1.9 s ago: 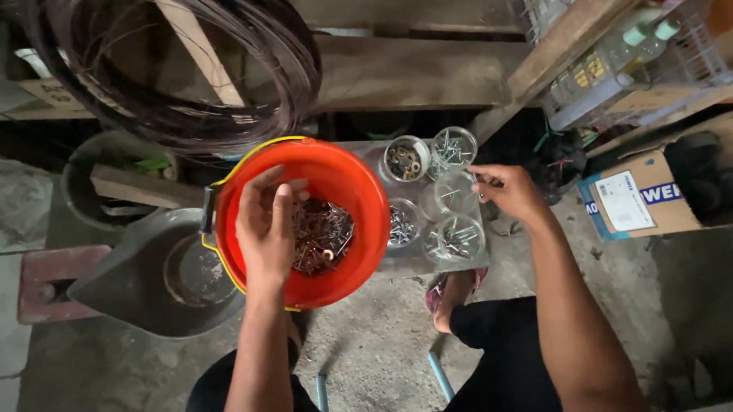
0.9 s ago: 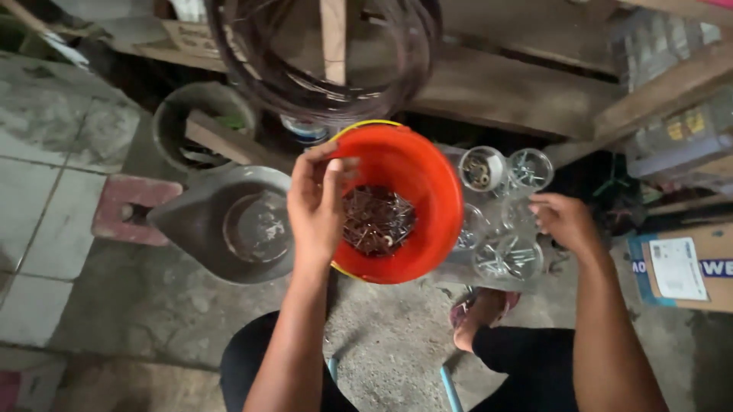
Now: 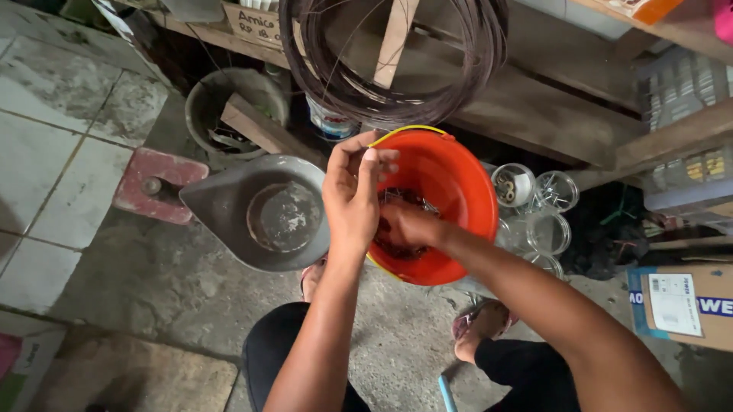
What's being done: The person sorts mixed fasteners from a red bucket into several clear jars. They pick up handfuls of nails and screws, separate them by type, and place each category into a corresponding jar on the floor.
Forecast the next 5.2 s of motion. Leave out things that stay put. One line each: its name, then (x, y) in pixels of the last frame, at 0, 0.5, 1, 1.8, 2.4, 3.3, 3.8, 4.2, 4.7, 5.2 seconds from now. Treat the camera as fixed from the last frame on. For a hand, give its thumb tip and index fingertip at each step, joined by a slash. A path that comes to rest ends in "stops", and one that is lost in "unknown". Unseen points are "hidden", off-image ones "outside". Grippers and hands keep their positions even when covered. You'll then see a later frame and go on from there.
left hand: (370, 152)/(373, 134) (373, 150)/(376, 133) (378, 152)/(381, 133) stops
right hand: (373, 235)/(372, 220) (378, 236)/(373, 224) (411, 218)/(407, 214) (397, 233)/(395, 224) (397, 235)/(397, 224) (397, 237)/(389, 228) (381, 225)/(385, 223) (389, 216)/(395, 214) (389, 226)/(396, 215) (382, 215)/(380, 212)

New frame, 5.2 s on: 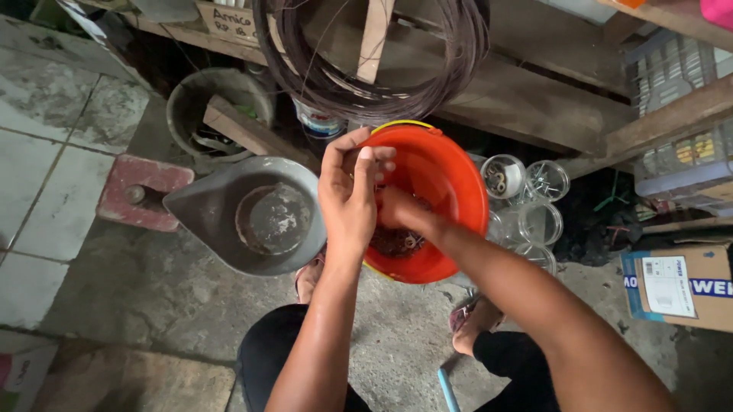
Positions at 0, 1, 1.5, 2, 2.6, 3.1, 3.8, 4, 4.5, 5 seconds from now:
small pinch of silver nails: hidden (565, 200) (540, 217) hidden hidden hidden hidden hidden hidden hidden
left hand: (366, 149)/(368, 131) (381, 152)/(386, 138) (400, 155)/(404, 139) (389, 150)/(391, 136) (363, 147)/(367, 130) (352, 149)/(356, 132) (360, 150)/(366, 132) (366, 150)/(371, 134) (429, 177)/(431, 167) (460, 210)/(450, 195)
right hand: (374, 213)/(372, 209) (569, 192)/(562, 192) (551, 200)/(543, 206) (585, 201)/(572, 207) (413, 217)/(400, 214) (377, 241)/(382, 234) (392, 232)/(382, 237) (403, 227)/(400, 218) (457, 203)/(451, 181) (457, 206)/(455, 189)

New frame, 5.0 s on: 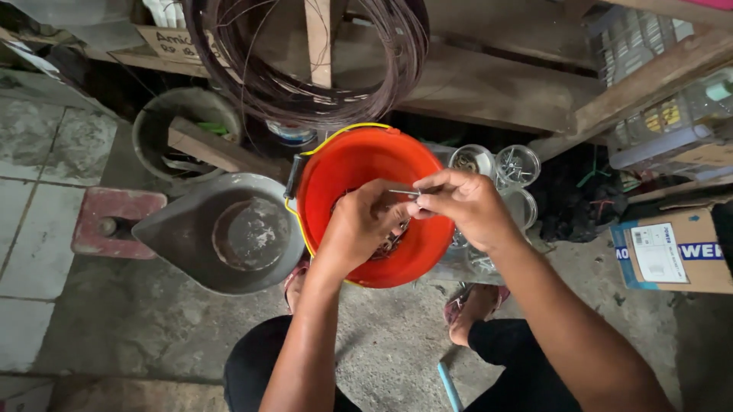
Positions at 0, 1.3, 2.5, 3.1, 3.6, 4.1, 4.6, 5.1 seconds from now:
small pinch of silver nails: (408, 195) (408, 197) (523, 204) (508, 204) (512, 204) hidden hidden hidden
left hand: (418, 208)/(410, 193) (400, 196)/(400, 199) (444, 218)/(444, 210) (458, 221)/(460, 222) (469, 217)/(472, 198) (365, 146)/(371, 132) (289, 153)/(284, 131) (317, 182)/(268, 148)
right hand: (420, 202)/(418, 185) (419, 200)/(412, 185) (530, 205)/(530, 196) (514, 206)/(507, 198) (512, 206)/(510, 202) (470, 226)/(466, 223) (479, 193)/(471, 186) (397, 215)/(398, 208)

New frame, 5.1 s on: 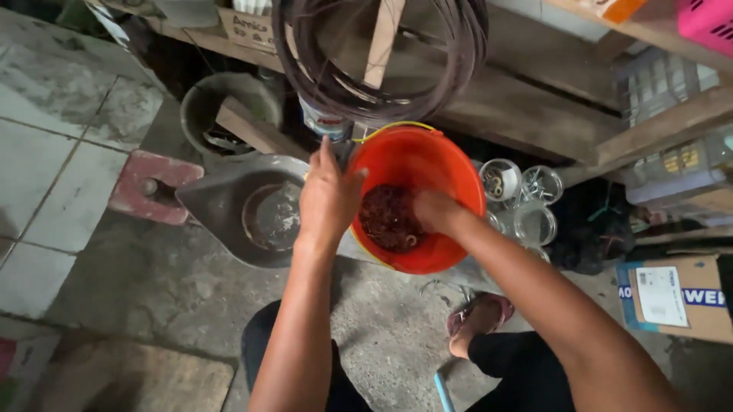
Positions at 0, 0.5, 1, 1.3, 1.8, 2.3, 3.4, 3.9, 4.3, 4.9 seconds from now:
left hand: (365, 174)/(324, 138) (349, 182)/(341, 170) (352, 184)/(343, 171) (353, 186)/(344, 173) (359, 187)/(350, 177) stops
right hand: (420, 222)/(421, 216) (410, 222)/(404, 193) (403, 240)/(408, 201) (375, 222)/(403, 211) (378, 218)/(391, 225) (373, 218)/(384, 214) (369, 226)/(383, 218) (375, 221)/(387, 224) (374, 230)/(390, 226) (382, 234)/(392, 223)

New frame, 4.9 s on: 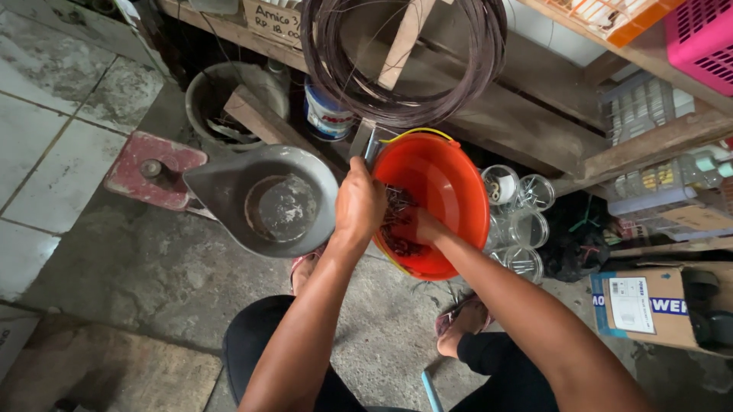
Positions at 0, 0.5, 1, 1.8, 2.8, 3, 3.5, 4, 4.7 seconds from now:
handful of silver screws and nails: hidden hidden (425, 201) (434, 189) (440, 197) (429, 199) (403, 193) (399, 192) (419, 202)
long silver nail: hidden hidden hidden hidden hidden hidden (451, 200) (454, 214) (479, 186)
left hand: (373, 185)/(365, 172) (357, 183)/(348, 176) (402, 166)/(387, 149) (410, 173)/(428, 164) (411, 178)/(426, 173) (404, 179)/(418, 174) (384, 170)/(395, 164) (381, 169)/(393, 162) (414, 196)/(427, 190)
right hand: (384, 231)/(392, 222) (400, 223)/(405, 213) (428, 190)/(425, 186) (422, 187)/(436, 174) (459, 210)/(466, 182) (448, 218)/(457, 194) (460, 208)/(445, 187) (463, 202)/(448, 196) (458, 200)/(442, 190)

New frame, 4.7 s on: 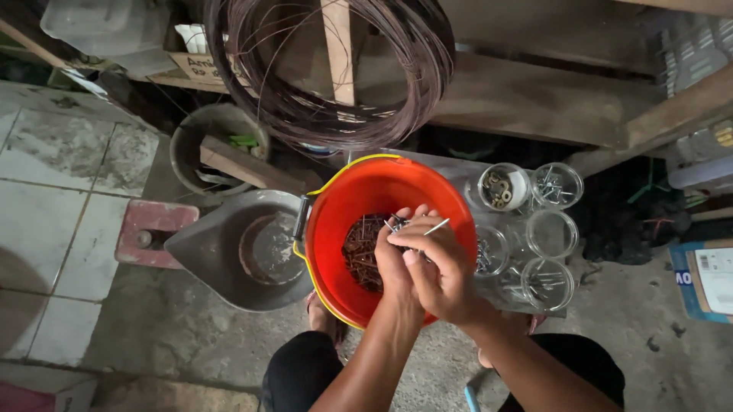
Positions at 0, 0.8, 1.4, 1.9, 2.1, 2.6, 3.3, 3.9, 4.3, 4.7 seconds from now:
handful of silver screws and nails: (401, 229) (400, 237) (390, 239) (395, 235) (397, 235) (397, 235) (398, 233) (399, 228) (375, 226) (355, 223)
long silver nail: (436, 227) (504, 197) (601, 224) (555, 189) (547, 187) hidden hidden hidden hidden hidden
short silver screw: hidden hidden hidden hidden hidden hidden (432, 247) (446, 244) (495, 242) (491, 241)
left hand: (395, 222)/(408, 213) (380, 215)/(393, 207) (374, 215)/(385, 208) (380, 212)/(391, 206) (380, 214)/(391, 206) (379, 214)/(392, 206) (379, 209)/(394, 202) (381, 210)/(393, 200) (353, 206)/(364, 196) (334, 204)/(343, 192)
right hand: (411, 251)/(393, 238) (490, 224)/(464, 219) (598, 242)/(596, 219) (568, 199)/(565, 191) (560, 192)/(554, 185) (514, 208)/(507, 196) (435, 257)/(433, 236) (457, 251)/(453, 233) (504, 252)/(498, 239) (496, 242)/(492, 233)

